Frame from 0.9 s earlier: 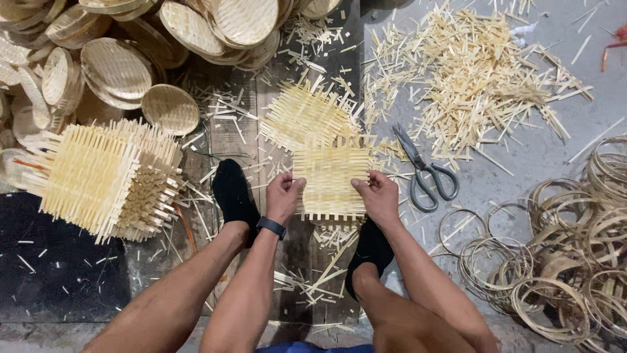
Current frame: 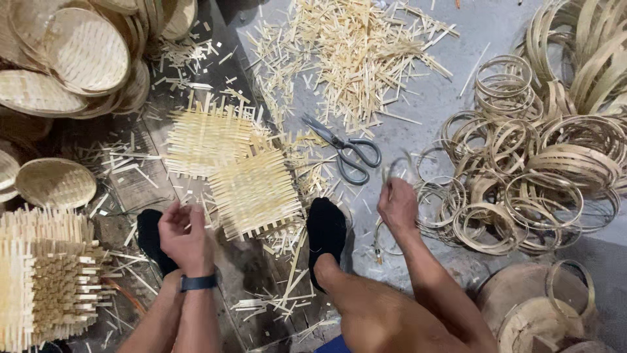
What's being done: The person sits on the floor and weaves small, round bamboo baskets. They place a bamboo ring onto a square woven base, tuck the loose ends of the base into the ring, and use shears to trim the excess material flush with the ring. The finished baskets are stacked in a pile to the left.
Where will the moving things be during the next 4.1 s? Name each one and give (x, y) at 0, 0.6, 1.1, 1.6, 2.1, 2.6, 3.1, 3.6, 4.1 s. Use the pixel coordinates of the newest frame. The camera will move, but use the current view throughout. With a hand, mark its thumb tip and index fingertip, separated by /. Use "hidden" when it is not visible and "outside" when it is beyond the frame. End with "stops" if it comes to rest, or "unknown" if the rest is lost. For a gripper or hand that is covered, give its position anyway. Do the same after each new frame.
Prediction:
thin bamboo ring: (400, 178) (285, 216) (283, 244) (264, 219) (259, 233) (254, 229) (250, 222) (241, 214) (249, 193)
left hand: (201, 206)/(185, 201) (252, 193)/(264, 193) (233, 179)/(251, 217) (209, 187)/(229, 195) (203, 201)/(199, 218) (210, 198)/(210, 224) (202, 204)/(209, 221) (195, 207)/(200, 203) (224, 201)/(220, 197)
right hand: (382, 187)/(382, 184) (275, 195)/(270, 179) (265, 222)/(249, 210) (290, 172)/(284, 192) (276, 187)/(285, 213) (266, 173)/(293, 193) (270, 173)/(277, 193) (260, 191)/(262, 186) (271, 182)/(273, 172)

